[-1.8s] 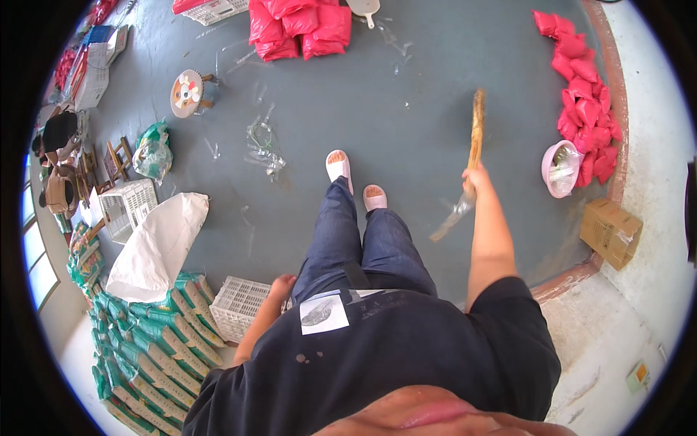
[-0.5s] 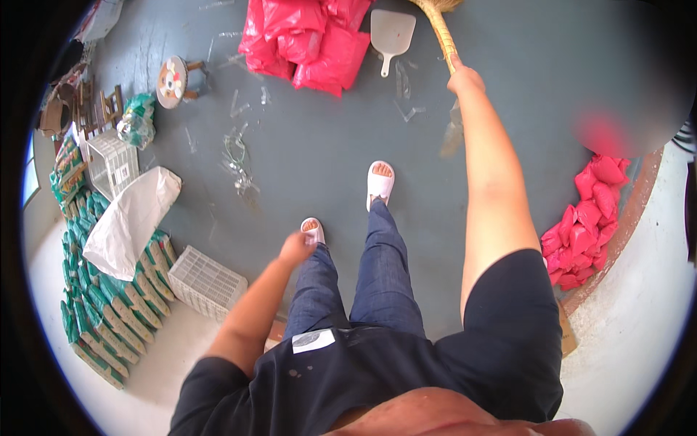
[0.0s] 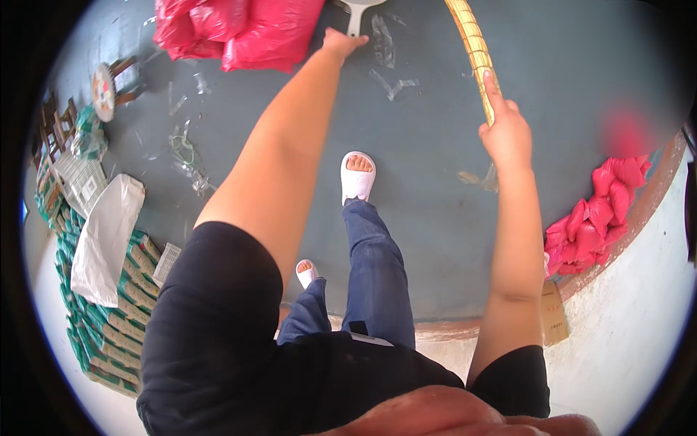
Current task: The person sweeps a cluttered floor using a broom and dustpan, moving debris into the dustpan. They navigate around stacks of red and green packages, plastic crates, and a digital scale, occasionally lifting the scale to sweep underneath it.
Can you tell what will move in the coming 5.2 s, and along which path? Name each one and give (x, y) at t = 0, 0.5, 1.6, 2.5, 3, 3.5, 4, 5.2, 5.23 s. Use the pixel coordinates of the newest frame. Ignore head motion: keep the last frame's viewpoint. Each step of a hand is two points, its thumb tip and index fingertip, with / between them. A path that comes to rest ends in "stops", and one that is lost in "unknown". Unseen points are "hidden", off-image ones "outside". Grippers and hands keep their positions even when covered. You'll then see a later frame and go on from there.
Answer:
straw broom: (472, 44) (419, 90) (145, 246) (84, 231) (204, 311) (123, 212) (127, 279) (160, 292) (158, 290)
white plastic dustpan: (358, 7) (343, 108) (170, 333) (197, 338) (267, 358) (271, 348) (228, 342) (228, 328) (228, 329)
left hand: (368, 37)/(336, 33) (322, 164)/(313, 168) (198, 344)/(201, 344) (223, 362)/(227, 362) (288, 380)/(293, 377) (279, 367)/(282, 366) (235, 360)/(237, 360) (225, 353)/(227, 353) (224, 353)/(226, 353)
right hand: (497, 128)/(489, 79) (463, 246)/(454, 205) (173, 284)/(170, 254) (88, 243)/(96, 240) (201, 313)/(201, 296) (104, 211)/(112, 202) (110, 287)/(113, 271) (156, 289)/(159, 287) (153, 287)/(157, 286)

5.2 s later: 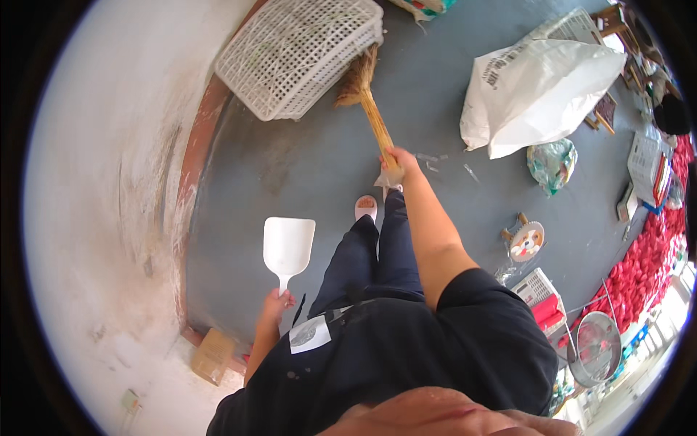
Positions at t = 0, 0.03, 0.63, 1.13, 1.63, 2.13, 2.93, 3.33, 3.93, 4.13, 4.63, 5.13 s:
straw broom: (370, 109) (376, 110) outside outside (291, 28) (382, 20) (439, 64) (426, 56) (480, 196) (475, 196) (479, 184) (504, 70)
white plastic dustpan: (288, 249) (287, 250) (276, 175) (253, 158) (284, 132) (300, 123) (307, 12) outside (517, 37) (488, 24) outside (255, 10)
large white woven sack: (539, 95) (539, 95) (539, 95) (539, 95) (539, 95) (539, 95) (539, 95) (539, 95) (524, 103) (526, 110) outside outside
left hand: (287, 292)/(288, 294) (288, 291)/(289, 293) (276, 226)/(279, 229) (257, 198)/(261, 202) (282, 177)/(285, 183) (301, 164)/(304, 172) (285, 54)/(293, 53) (481, 42)/(459, 25) (535, 93)/(514, 70) (523, 61)/(515, 58) outside outside/(255, 1)
right hand: (392, 150)/(387, 152) (400, 154)/(395, 156) (436, 57)/(437, 49) (374, 41)/(378, 28) (318, 39)/(317, 43) (418, 43)/(414, 40) (446, 98)/(444, 98) (419, 77)/(420, 76) (471, 226)/(472, 221) (460, 226)/(466, 221) (455, 210)/(459, 208) (488, 102)/(491, 98)

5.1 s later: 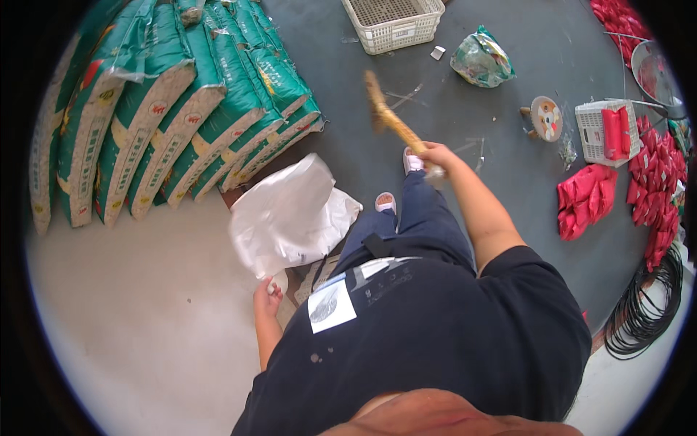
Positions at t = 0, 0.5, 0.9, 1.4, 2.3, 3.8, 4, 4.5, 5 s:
straw broom: (395, 123) (425, 98) (466, 89) (460, 98) (484, 164) (561, 72) (586, 87) (605, 152) (600, 172)
white plastic dustpan: (279, 283) (309, 231) (344, 79) outside (435, 2) outside (514, 8) (563, 33) (565, 36)
large white woven sack: (289, 216) (286, 246) stops
left hand: (267, 280)/(272, 280) (310, 242)/(313, 247) (308, 111)/(318, 118) (313, 14)/(321, 17) outside outside outside (556, 16)/(555, 22) (561, 28)/(560, 33)
right hand: (418, 157)/(416, 147) (450, 126)/(446, 123) (488, 125)/(484, 120) (470, 122)/(468, 125) (475, 153)/(472, 152) (548, 77)/(547, 83) (583, 105)/(580, 113) (594, 164)/(593, 172) (589, 184)/(587, 188)

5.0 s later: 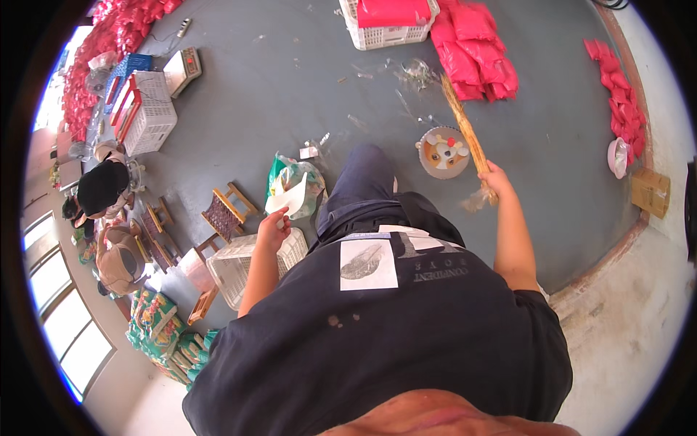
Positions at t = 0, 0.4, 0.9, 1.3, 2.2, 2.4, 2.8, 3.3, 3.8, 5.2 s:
straw broom: (464, 125) (428, 119) (384, 130) (405, 131) (510, 149) (469, 127) (428, 100) (480, 172) (394, 123) (327, 59)
white plastic dustpan: (286, 198) (291, 183) (270, 190) (281, 181) (276, 179) (293, 179) (360, 127) (314, 180) (320, 191) (328, 195)
left hand: (281, 214)/(287, 209) (273, 212)/(279, 210) (265, 210)/(270, 208) (267, 201)/(272, 200) (265, 200)/(270, 199) (287, 199)/(291, 198) (338, 159)/(343, 159) (310, 198)/(315, 196) (312, 210)/(317, 208) (328, 219)/(332, 214)
right hand: (478, 176)/(481, 163) (419, 151)/(420, 144) (402, 178)/(405, 166) (404, 150)/(406, 148) (498, 166)/(497, 168) (461, 156)/(461, 154) (453, 147)/(450, 136) (479, 196)/(477, 197) (420, 160)/(418, 148) (348, 78)/(342, 74)

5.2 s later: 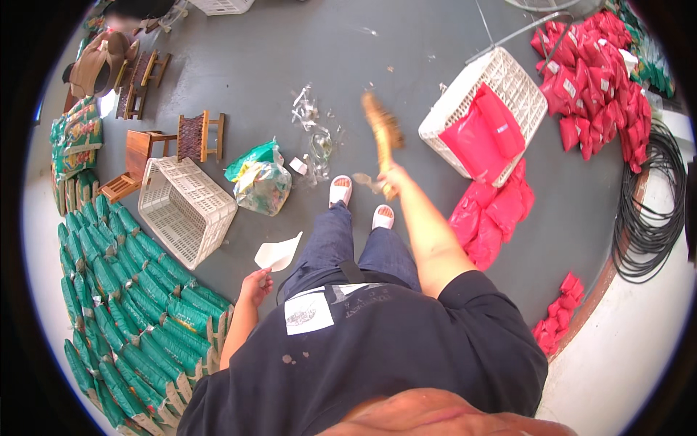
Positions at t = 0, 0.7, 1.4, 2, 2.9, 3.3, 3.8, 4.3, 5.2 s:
straw broom: (383, 142) (431, 59) (431, 31) outside (459, 2) outside outside outside outside
white plastic dustpan: (278, 254) (258, 201) (301, 58) (274, 56) outside outside outside outside outside
left hand: (264, 273)/(269, 271) (247, 220)/(252, 217) (284, 85)/(290, 89) (267, 68)/(273, 70) outside outside outside outside (334, 7)/(336, 8)
right hand: (380, 177)/(379, 165) (435, 96)/(438, 83) (443, 67)/(448, 59) (417, 7)/(416, 10) (438, 2)/(450, 9) (455, 0)/(466, 3) outside outside outside

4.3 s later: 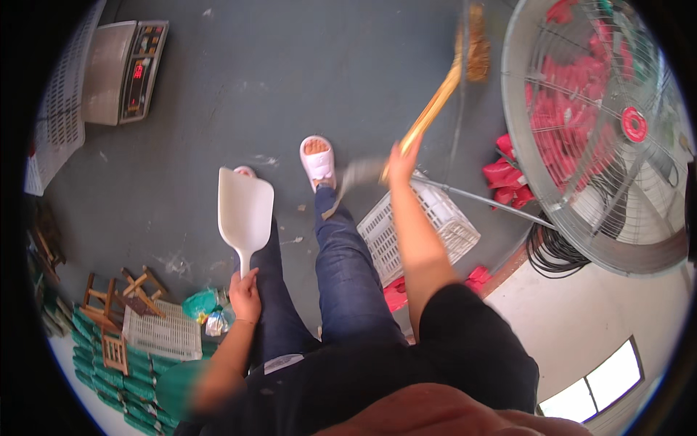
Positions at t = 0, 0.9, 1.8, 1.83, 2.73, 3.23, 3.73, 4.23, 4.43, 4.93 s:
straw broom: (444, 94) outside hidden hidden hidden hidden hidden hidden hidden hidden
white plastic dustpan: (245, 214) (203, 238) (160, 232) (160, 222) (140, 157) (126, 161) (153, 262) (151, 241) (107, 193) (100, 161)
left hand: (253, 278)/(255, 271) (231, 290)/(232, 283) (194, 277)/(196, 267) (195, 274)/(198, 263) (172, 231)/(178, 215) (165, 235)/(171, 217) (188, 288)/(192, 284) (186, 282)/(189, 269) (136, 249)/(146, 232) (124, 231)/(131, 210)
right hand: (402, 145)/(427, 137) (363, 77)/(379, 43) unknown

